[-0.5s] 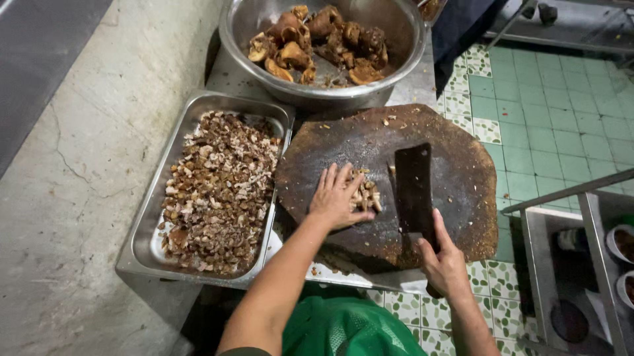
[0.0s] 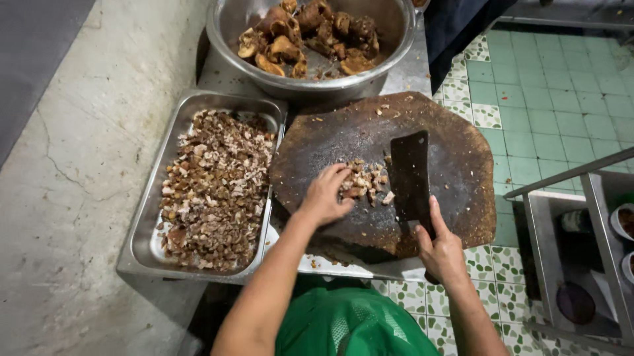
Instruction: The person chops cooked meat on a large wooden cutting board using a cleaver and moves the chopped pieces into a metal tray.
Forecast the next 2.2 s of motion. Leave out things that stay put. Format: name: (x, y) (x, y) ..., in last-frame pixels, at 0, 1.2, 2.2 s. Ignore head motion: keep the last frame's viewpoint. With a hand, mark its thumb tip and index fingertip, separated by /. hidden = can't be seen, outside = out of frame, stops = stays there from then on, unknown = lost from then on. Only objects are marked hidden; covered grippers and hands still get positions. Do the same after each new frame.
dark metal cleaver: (412, 185) (343, 149) (318, 170)
small pile of cooked meat pieces: (363, 182) (338, 184) (353, 187)
left hand: (358, 203)/(348, 167) (339, 197)/(327, 190) (329, 204)/(322, 197)
right hand: (417, 228)/(433, 196) (363, 200)/(358, 165) (352, 205)/(340, 174)

